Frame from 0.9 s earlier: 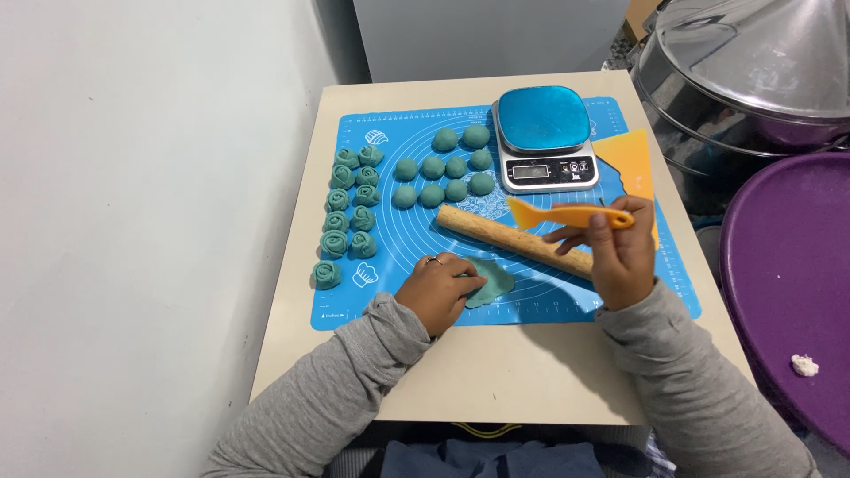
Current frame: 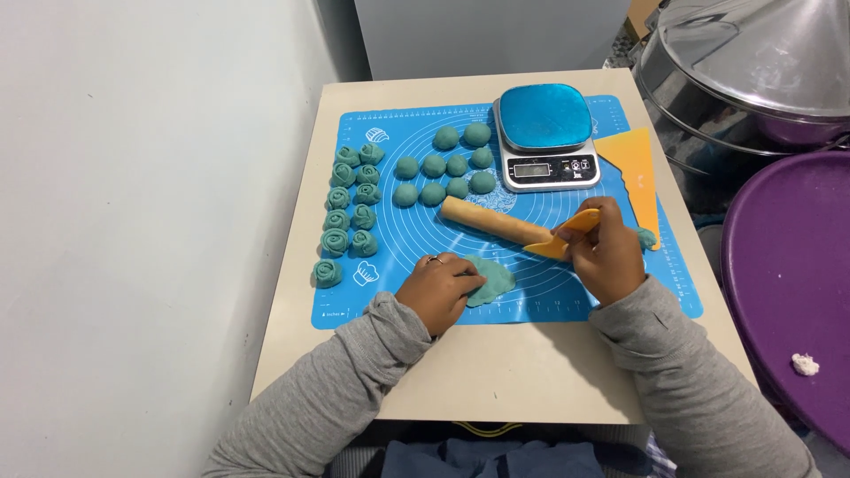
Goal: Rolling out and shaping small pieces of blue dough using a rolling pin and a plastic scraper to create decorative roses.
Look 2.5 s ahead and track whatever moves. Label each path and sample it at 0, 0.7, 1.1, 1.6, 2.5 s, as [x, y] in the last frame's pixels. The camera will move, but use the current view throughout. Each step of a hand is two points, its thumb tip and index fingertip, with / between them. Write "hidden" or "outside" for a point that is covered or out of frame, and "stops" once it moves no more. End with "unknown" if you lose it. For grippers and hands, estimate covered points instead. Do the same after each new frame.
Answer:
small orange plastic scraper with handle: [563, 235] [587, 221] [558, 237] [552, 238] [549, 240]
right hand: [568, 230]/[579, 214] [590, 213]/[603, 198] [556, 234]/[571, 212] [552, 235]/[563, 213] [550, 234]/[556, 222]

